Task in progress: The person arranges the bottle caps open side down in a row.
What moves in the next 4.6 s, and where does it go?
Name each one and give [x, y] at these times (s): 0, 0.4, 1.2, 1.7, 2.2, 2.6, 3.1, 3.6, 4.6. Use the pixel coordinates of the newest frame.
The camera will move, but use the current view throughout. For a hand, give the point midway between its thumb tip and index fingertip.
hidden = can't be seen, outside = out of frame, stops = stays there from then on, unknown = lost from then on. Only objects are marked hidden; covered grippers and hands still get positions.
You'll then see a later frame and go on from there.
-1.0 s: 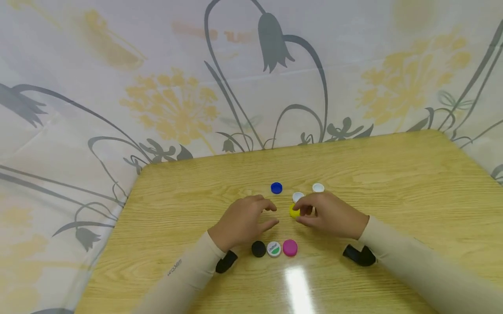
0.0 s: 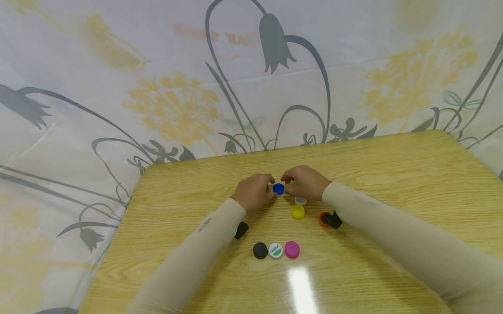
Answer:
blue bottle cap: [278, 188] [278, 188] [278, 188] [279, 182] [277, 179] [277, 178] [278, 174] stops
left hand: [278, 188] [278, 188] [278, 189] [280, 183] [278, 181] [278, 181] [278, 177] [279, 174] [280, 174]
right hand: [284, 186] [282, 188] [282, 192] [282, 185] [280, 181] [282, 179] [282, 175] stops

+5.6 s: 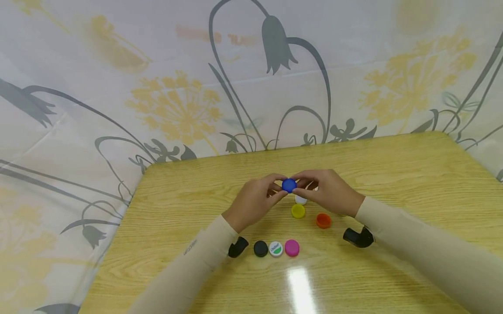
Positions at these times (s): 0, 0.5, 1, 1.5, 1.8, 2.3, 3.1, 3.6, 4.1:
blue bottle cap: [289, 185] [300, 207] [308, 225] [308, 234] [309, 239] [309, 243] [308, 246] stops
left hand: [289, 187] [301, 209] [309, 226] [308, 236] [308, 242] [307, 245] [307, 247] [307, 247] [310, 235]
right hand: [293, 187] [304, 209] [311, 227] [311, 236] [312, 240] [311, 245] [310, 248] [310, 247] [317, 239]

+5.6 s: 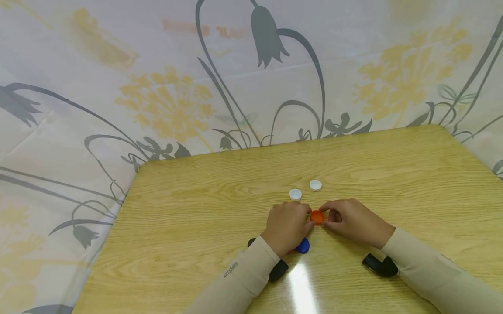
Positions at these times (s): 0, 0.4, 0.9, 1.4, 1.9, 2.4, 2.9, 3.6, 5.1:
orange bottle cap: [317, 217] [317, 217] [316, 215] [316, 207] [315, 205] [318, 201] [318, 200] [320, 201] [319, 233]
left hand: [314, 218] [314, 219] [312, 215] [313, 209] [313, 208] [315, 208] [318, 202] [319, 203] [317, 236]
right hand: [321, 218] [320, 218] [319, 216] [319, 209] [319, 204] [320, 202] [321, 197] [321, 203] [321, 237]

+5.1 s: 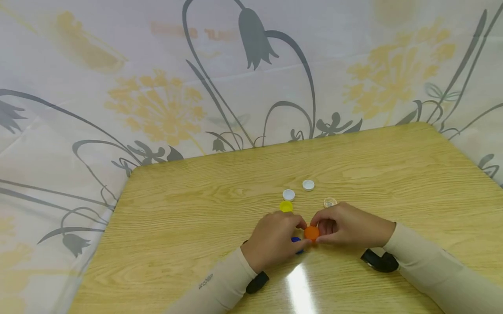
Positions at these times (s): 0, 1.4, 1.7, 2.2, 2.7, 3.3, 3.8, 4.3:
orange bottle cap: [312, 233] [312, 242] stops
left hand: [310, 236] [309, 242] [310, 242] [310, 242] [304, 228] [281, 206] stops
right hand: [314, 236] [315, 245] [316, 245] [316, 245] [318, 234] [298, 212] [294, 210] [293, 210]

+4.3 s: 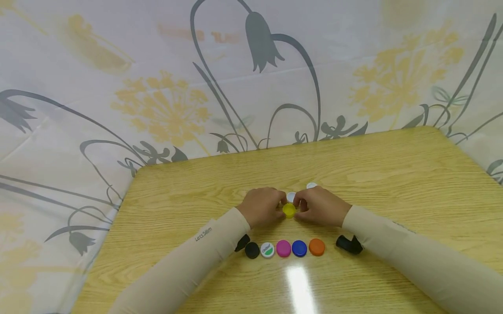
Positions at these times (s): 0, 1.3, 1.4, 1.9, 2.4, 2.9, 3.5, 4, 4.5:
yellow bottle cap: [289, 210] [286, 196] [286, 195] [288, 187] [290, 187] [289, 189] [300, 195] [319, 214] [330, 228]
left hand: [287, 209] [286, 198] [286, 198] [288, 194] [290, 188] [290, 189] [301, 197] [319, 214] [329, 229]
right hand: [296, 212] [292, 199] [291, 197] [292, 190] [293, 186] [293, 188] [304, 197] [323, 215] [332, 229]

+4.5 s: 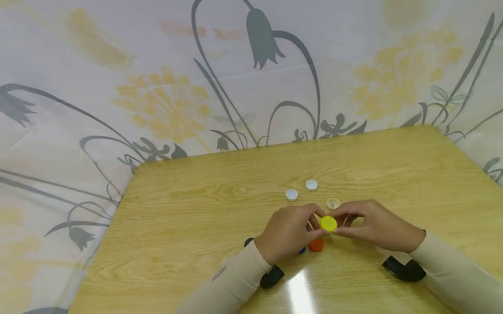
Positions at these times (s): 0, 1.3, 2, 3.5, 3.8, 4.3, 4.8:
yellow bottle cap: [329, 224] [332, 238] [332, 241] stops
left hand: [328, 225] [332, 238] [331, 240] [330, 210] [327, 213] stops
right hand: [330, 225] [334, 240] [335, 243] [335, 204] [335, 207] [334, 210] [333, 211]

